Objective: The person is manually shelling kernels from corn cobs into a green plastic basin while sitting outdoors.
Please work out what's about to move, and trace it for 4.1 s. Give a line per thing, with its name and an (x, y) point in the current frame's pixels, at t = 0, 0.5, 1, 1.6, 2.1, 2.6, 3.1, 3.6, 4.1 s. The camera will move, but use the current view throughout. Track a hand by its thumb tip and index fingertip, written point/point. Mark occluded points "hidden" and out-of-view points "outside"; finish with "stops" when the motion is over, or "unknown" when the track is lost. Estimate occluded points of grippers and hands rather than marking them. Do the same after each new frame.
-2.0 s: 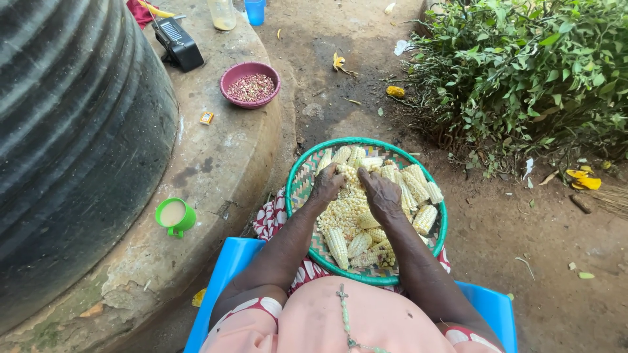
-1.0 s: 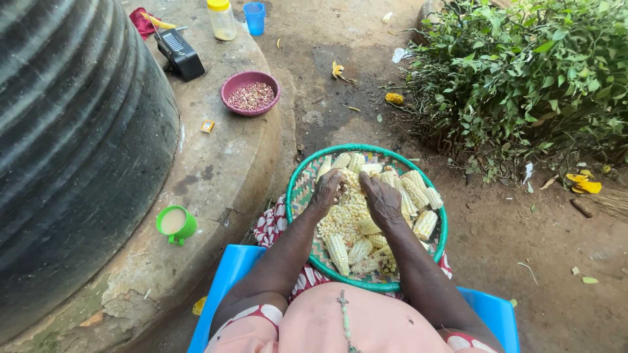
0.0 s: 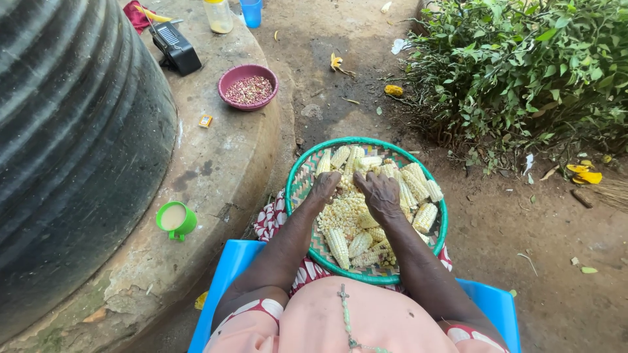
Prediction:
left hand: (337, 174)/(341, 177) (346, 166)/(351, 174) (350, 185)/(345, 188) (350, 169)/(348, 179) (340, 170)/(345, 179) (345, 169)/(346, 184) (348, 174)/(351, 179) (342, 179)/(338, 183) (348, 179)/(345, 182)
right hand: (367, 184)/(356, 174) (377, 175)/(369, 165) (374, 177)/(369, 172) (366, 190)/(369, 178) (361, 192)/(364, 173) stops

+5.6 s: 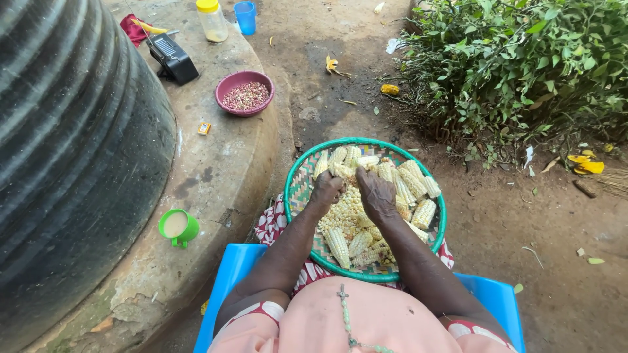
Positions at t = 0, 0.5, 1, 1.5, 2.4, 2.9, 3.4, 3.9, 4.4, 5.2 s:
partly shelled corn cob: (344, 172) (344, 172) (344, 171) (352, 170) (359, 180) (378, 179) hidden hidden hidden hidden
left hand: (340, 181)/(343, 181) (346, 180)/(347, 188) (349, 177)/(348, 187) (341, 165)/(353, 190) (343, 175)/(342, 181) (338, 179)/(344, 175) (357, 176)/(359, 174) (355, 183)/(345, 172) (352, 190)/(337, 170) (352, 190)/(343, 180)
right hand: (362, 183)/(359, 171) (363, 181)/(360, 169) (367, 179)/(359, 166) (374, 172)/(365, 163) (377, 173)/(368, 172) (400, 179)/(404, 172) (403, 187)/(404, 182) (411, 185)/(410, 180) (406, 183)/(406, 179) (344, 154)/(358, 148)

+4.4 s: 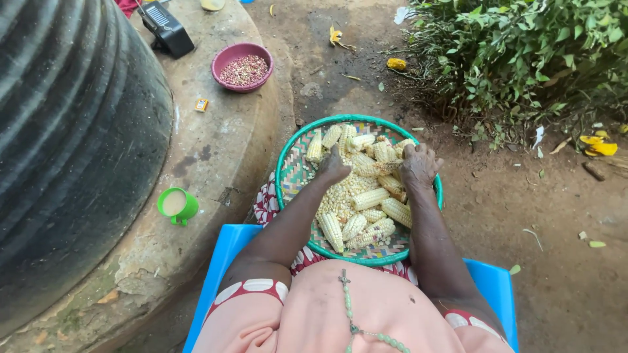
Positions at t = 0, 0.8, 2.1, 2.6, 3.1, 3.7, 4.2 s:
left hand: (351, 168)/(336, 148) (351, 169)/(342, 158) (353, 189)/(350, 192) (352, 190)/(349, 191) (338, 147)/(338, 152) (352, 183)/(348, 171) (338, 186)/(335, 173)
right hand: (407, 162)/(407, 158) (343, 130)/(358, 124) (337, 170)/(337, 160) (354, 169)/(354, 158) (370, 168)/(387, 160) (388, 152)/(388, 156) (395, 158)/(400, 152)

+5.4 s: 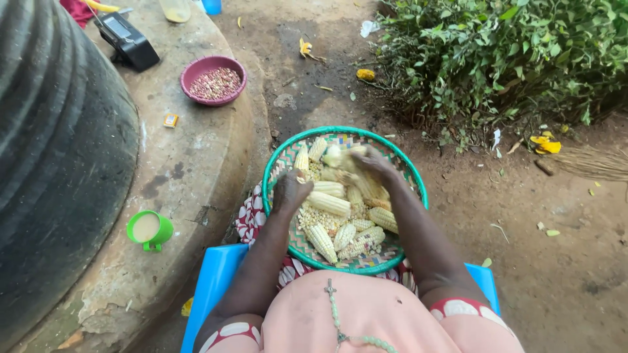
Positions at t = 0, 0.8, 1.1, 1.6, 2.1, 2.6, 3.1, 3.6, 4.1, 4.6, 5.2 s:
long tapered corn cob: (321, 242) (321, 242) (321, 242) (321, 242) (327, 206) (330, 154) (358, 149) (367, 148) (358, 153) (347, 158) (316, 154)
plump white corn cob: (327, 189) (317, 185) (317, 185) (317, 186) (314, 188) (301, 173) (317, 173) (333, 172) stops
short white corn cob: (344, 236) (344, 236) (344, 202) hidden hidden hidden hidden hidden hidden hidden hidden
mostly shelled corn cob: (361, 243) (361, 243) (346, 214) (367, 169) stops
left hand: (311, 183)/(305, 182) (323, 192)/(312, 191) (320, 187)/(308, 187) (320, 189)/(307, 188) (311, 175)/(302, 176) (296, 160)/(301, 156) (354, 176)/(343, 157) (312, 194)/(302, 171) (337, 149)/(342, 154) (327, 150)/(332, 153) (295, 153)/(304, 155)
right hand: (348, 155)/(347, 158) (366, 241)/(341, 214) (346, 229)/(346, 192) (353, 203)/(359, 176) (335, 226)/(334, 197) (327, 156)/(327, 136) (362, 154)/(362, 135) (363, 154)/(371, 138) (362, 152)/(360, 150) (342, 161)/(348, 147) (339, 225)/(321, 217)

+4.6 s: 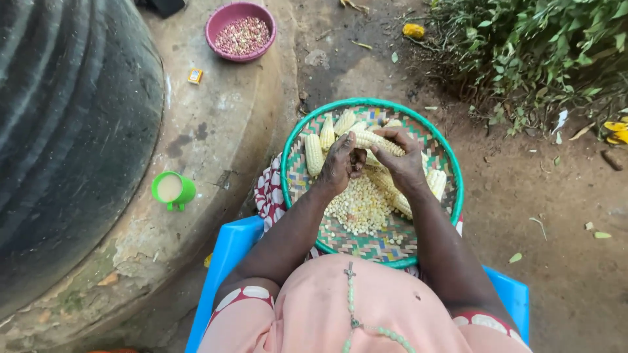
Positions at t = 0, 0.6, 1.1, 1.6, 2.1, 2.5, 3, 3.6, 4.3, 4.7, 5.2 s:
long tapered corn cob: (375, 143) (341, 133) (341, 133) (344, 137) hidden hidden hidden hidden hidden hidden hidden
cream corn cob: hidden hidden (376, 170) (375, 139) stops
handful of corn kernels: hidden hidden hidden hidden hidden (390, 202) (397, 178) (357, 173) hidden hidden hidden
left hand: (353, 133)/(358, 133) (318, 131)/(327, 133) (315, 126)/(326, 132) (321, 127)/(323, 130) (335, 135)/(340, 141) (327, 144)/(328, 147) (355, 160)/(375, 152) (342, 153)/(361, 138) (326, 142)/(332, 130) (320, 142)/(327, 140) (326, 144)/(333, 144)
right hand: (369, 147)/(377, 131) (359, 212)/(340, 203) (384, 167)/(387, 157) (366, 188)/(367, 184) (351, 234)/(333, 211) (392, 181)/(384, 186) (441, 168)/(409, 149) (403, 169)/(388, 158) (386, 169)/(368, 172) (344, 207)/(342, 183) (354, 228)/(356, 221)

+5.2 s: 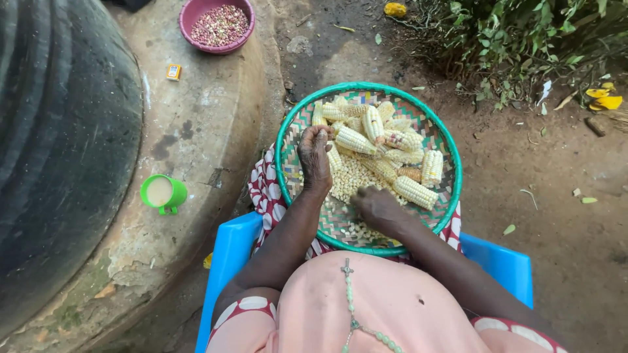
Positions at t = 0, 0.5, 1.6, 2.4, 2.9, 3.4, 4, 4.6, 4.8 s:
plump white corn cob: (355, 141) (355, 141) (355, 141) (354, 135) (361, 144) (397, 135) (394, 142) stops
left hand: (321, 131)/(329, 130) (331, 135)/(340, 137) (336, 138)/(344, 127) (326, 130)/(329, 126) (331, 133)/(342, 132) (381, 152)/(391, 148) (386, 163)/(387, 148) (383, 162)/(388, 145) (380, 162)/(386, 145)
right hand: (355, 214)/(357, 207) (344, 206)/(343, 201) (410, 149)/(404, 133) (353, 146)/(363, 128) (363, 162)/(360, 125) (415, 121)/(391, 114) (416, 122)/(388, 121) (414, 123)/(389, 121) (409, 126)/(385, 123)

